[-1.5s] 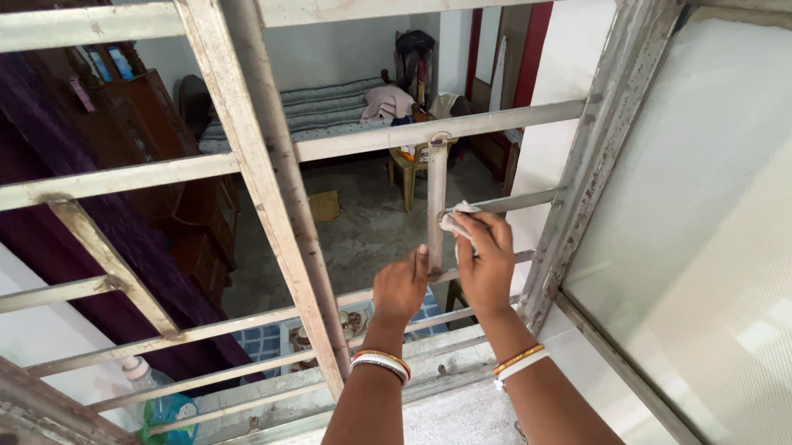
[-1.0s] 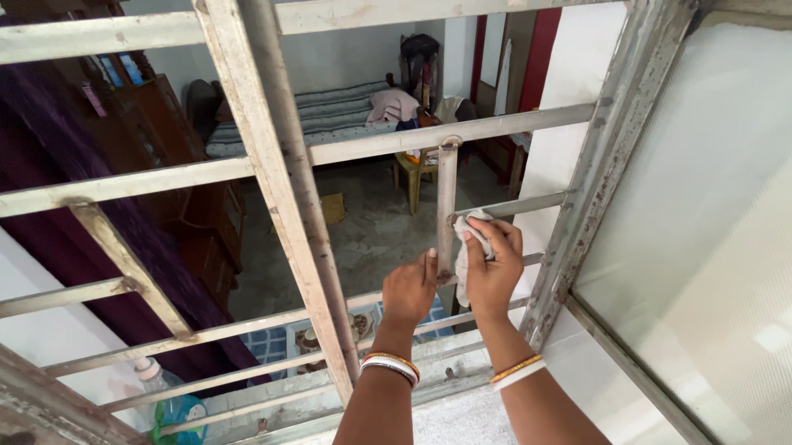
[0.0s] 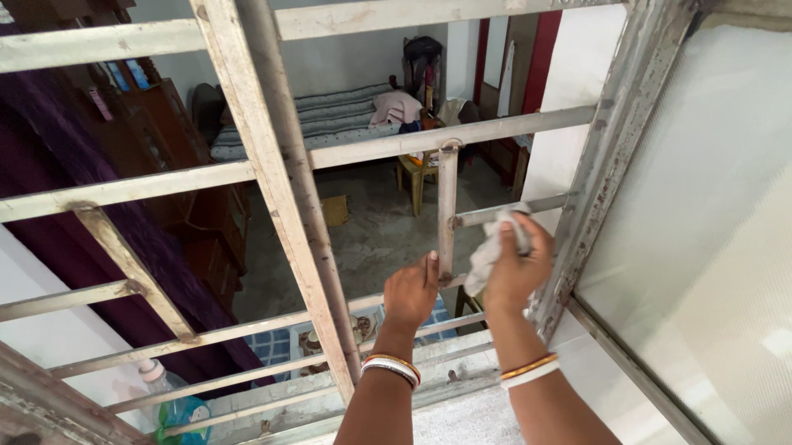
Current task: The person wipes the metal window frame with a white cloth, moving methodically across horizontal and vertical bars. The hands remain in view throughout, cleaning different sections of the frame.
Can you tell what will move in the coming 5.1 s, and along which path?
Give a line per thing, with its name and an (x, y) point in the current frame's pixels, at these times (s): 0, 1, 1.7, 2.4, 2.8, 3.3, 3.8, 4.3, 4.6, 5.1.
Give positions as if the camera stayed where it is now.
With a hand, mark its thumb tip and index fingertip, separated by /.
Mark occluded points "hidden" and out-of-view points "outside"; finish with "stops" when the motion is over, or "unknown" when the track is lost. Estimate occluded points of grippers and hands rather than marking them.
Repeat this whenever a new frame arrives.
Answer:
white cloth: (497, 242) (496, 224) (505, 215) (539, 209) (535, 210) (520, 223) (515, 227) (523, 223) (531, 223) (534, 215)
left hand: (433, 255)/(434, 265) (433, 255)/(435, 266) (433, 254)/(434, 267) (432, 256)/(434, 270) (432, 256)/(433, 272) (433, 256)/(434, 269) (429, 252)/(432, 257) (410, 267)/(402, 273) (409, 270)/(403, 279) (410, 269)/(406, 282)
right hand: (502, 226)/(512, 218) (495, 227)/(497, 215) (506, 227)/(500, 204) (533, 226)/(533, 194) (527, 228)/(522, 197) (523, 233)/(518, 204) (518, 238)/(514, 207) (522, 237)/(524, 203) (532, 239)/(532, 204) (529, 235)/(536, 199)

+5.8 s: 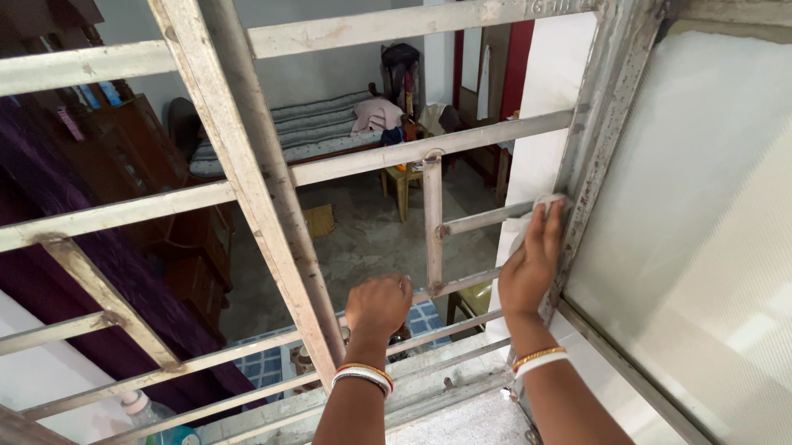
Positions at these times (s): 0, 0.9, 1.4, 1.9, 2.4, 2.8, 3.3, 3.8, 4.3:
white cloth: (541, 216) (525, 245) (508, 290) (518, 266) (513, 264) (509, 262) (500, 260) (486, 268) (485, 270)
left hand: (406, 278)/(399, 291) (406, 277)/(400, 290) (399, 284)/(404, 277) (528, 283)/(517, 260) (525, 287)/(505, 262) (526, 287)/(505, 262) (521, 294)/(497, 269) (508, 301)/(484, 274) (495, 298)/(475, 271)
right hand: (533, 240)/(540, 203) (517, 269)/(533, 237) (522, 301)/(527, 269) (528, 278)/(519, 260) (517, 278)/(513, 255) (516, 278)/(511, 256) (510, 282)/(504, 259) (499, 290)/(494, 268) (485, 286)/(482, 270)

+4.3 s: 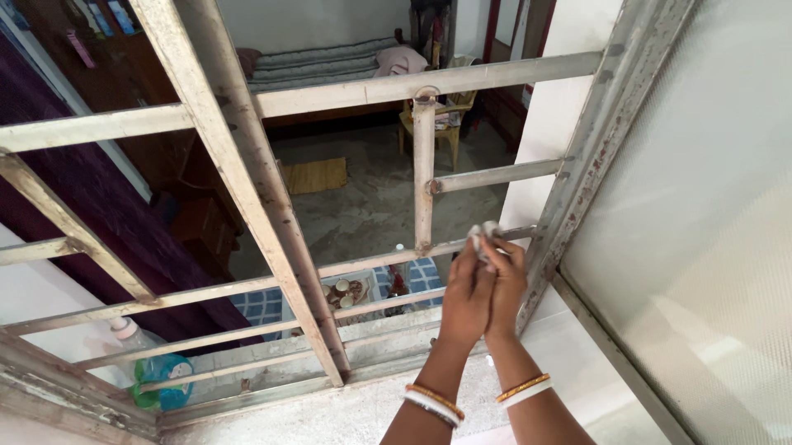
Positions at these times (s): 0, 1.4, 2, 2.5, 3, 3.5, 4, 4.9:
white cloth: (483, 239) (498, 244) (490, 244) (493, 240) (490, 242) (467, 246) (448, 247) (440, 279)
left hand: (488, 269)/(472, 239) (502, 273)/(494, 245) (491, 274)/(486, 245) (494, 271)/(490, 241) (492, 274)/(487, 244) (470, 281)/(463, 254) (458, 283)/(446, 255) (315, 283)/(268, 254)
right hand: (480, 256)/(479, 239) (500, 256)/(500, 238) (490, 258)/(491, 239) (498, 244)/(499, 245) (490, 258)/(492, 240) (468, 268)/(469, 247) (460, 268)/(457, 248) (446, 273)/(453, 251)

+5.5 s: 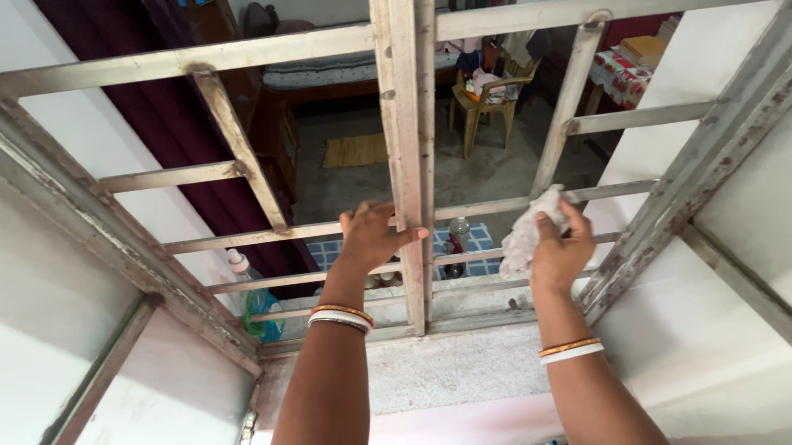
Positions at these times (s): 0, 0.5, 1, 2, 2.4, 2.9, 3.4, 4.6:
white cloth: (531, 230) (519, 233) (520, 233) (526, 233) (532, 226) (546, 217) (539, 223) (529, 226)
right hand: (540, 217)/(559, 200) (523, 226)/(535, 208) (526, 225)/(536, 211) (529, 225)/(543, 213) (537, 217)/(553, 204) (546, 213)/(559, 200) (542, 216)/(553, 205) (529, 217)/(541, 203)

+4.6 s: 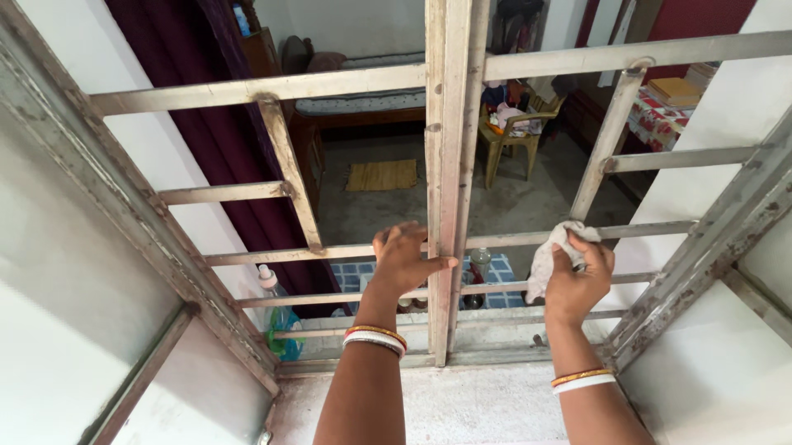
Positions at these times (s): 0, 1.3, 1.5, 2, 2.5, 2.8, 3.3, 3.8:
white cloth: (554, 253) (514, 257) (536, 247) (538, 255) (523, 254) (514, 254) (505, 252) (496, 253)
right hand: (555, 245)/(567, 232) (519, 250)/(531, 235) (539, 241)/(552, 231) (540, 246)/(555, 234) (528, 250)/(540, 235) (517, 249)/(528, 236) (508, 248)/(518, 235) (499, 248)/(509, 236)

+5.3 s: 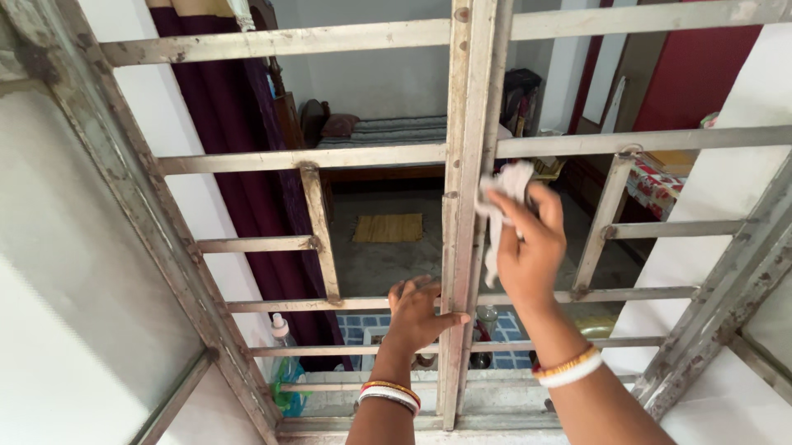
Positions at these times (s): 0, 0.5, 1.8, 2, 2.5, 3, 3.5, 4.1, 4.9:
white cloth: (502, 204) (499, 221) (484, 285) (483, 298) (484, 299) (483, 300) (495, 321) (441, 145) outside
left hand: (468, 322)/(451, 297) (471, 321)/(450, 293) (469, 318)/(449, 288) (468, 320)/(448, 290) (463, 324)/(443, 294) (466, 336)/(436, 308) (460, 326)/(433, 297) (435, 131)/(424, 90) outside
right hand: (507, 219)/(491, 197) (499, 238)/(489, 227) (485, 310)/(477, 288) (491, 323)/(475, 303) (494, 332)/(474, 308) (508, 336)/(483, 300) (504, 333)/(498, 310) (524, 179)/(525, 129) (516, 47)/outside

